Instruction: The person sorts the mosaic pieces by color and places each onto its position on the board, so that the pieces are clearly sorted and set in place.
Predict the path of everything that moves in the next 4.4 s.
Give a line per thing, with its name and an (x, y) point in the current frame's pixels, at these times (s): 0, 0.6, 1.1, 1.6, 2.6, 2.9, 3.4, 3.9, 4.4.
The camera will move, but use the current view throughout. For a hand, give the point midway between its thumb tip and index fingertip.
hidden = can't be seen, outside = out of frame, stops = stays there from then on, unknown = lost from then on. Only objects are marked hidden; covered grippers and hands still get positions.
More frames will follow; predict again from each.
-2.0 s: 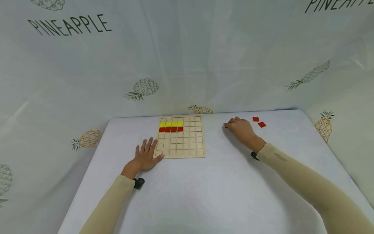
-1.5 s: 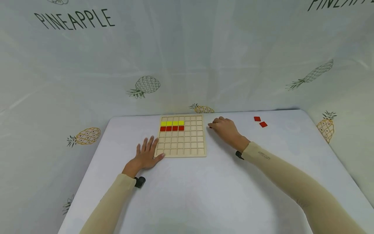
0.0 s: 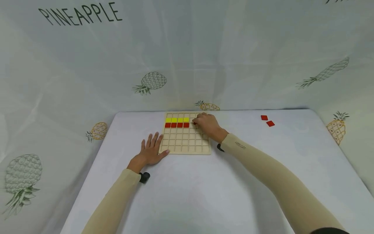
right hand: (195, 125) (191, 125) (192, 126) (192, 127) (208, 128) (223, 128) (242, 130) (257, 130) (272, 129)

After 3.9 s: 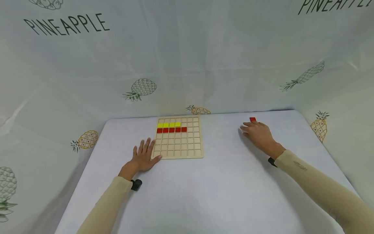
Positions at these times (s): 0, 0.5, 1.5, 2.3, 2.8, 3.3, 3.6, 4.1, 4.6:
red square mosaic tile: hidden hidden (256, 126) (243, 126) (228, 127) (217, 128) (211, 128) (202, 128) (194, 128)
right hand: (246, 132) (260, 130) (261, 128) (248, 128) (232, 128) (220, 129) (214, 129) (204, 129) (195, 130)

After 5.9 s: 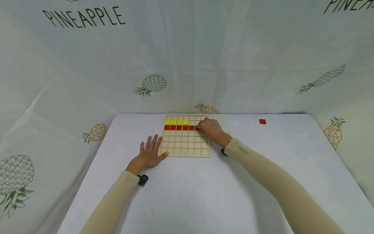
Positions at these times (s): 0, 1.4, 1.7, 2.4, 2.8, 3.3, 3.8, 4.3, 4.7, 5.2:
red square mosaic tile: (263, 122) (263, 122) (262, 122) (261, 122) (261, 123) (260, 123) (247, 124) (232, 126) (222, 129) (213, 130)
right hand: (198, 130) (247, 127) (255, 126) (263, 124) (265, 124) (264, 125) (251, 125) (236, 128) (225, 131) (216, 131)

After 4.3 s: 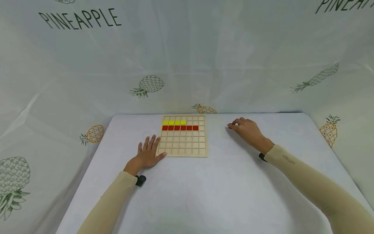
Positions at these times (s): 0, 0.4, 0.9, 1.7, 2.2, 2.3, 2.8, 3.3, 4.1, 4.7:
red square mosaic tile: (230, 126) (220, 129) (211, 130) (204, 127) stops
right hand: (233, 128) (222, 131) (214, 130) (207, 128) (203, 128) (202, 128) (201, 130) (203, 130) (212, 131) (236, 135)

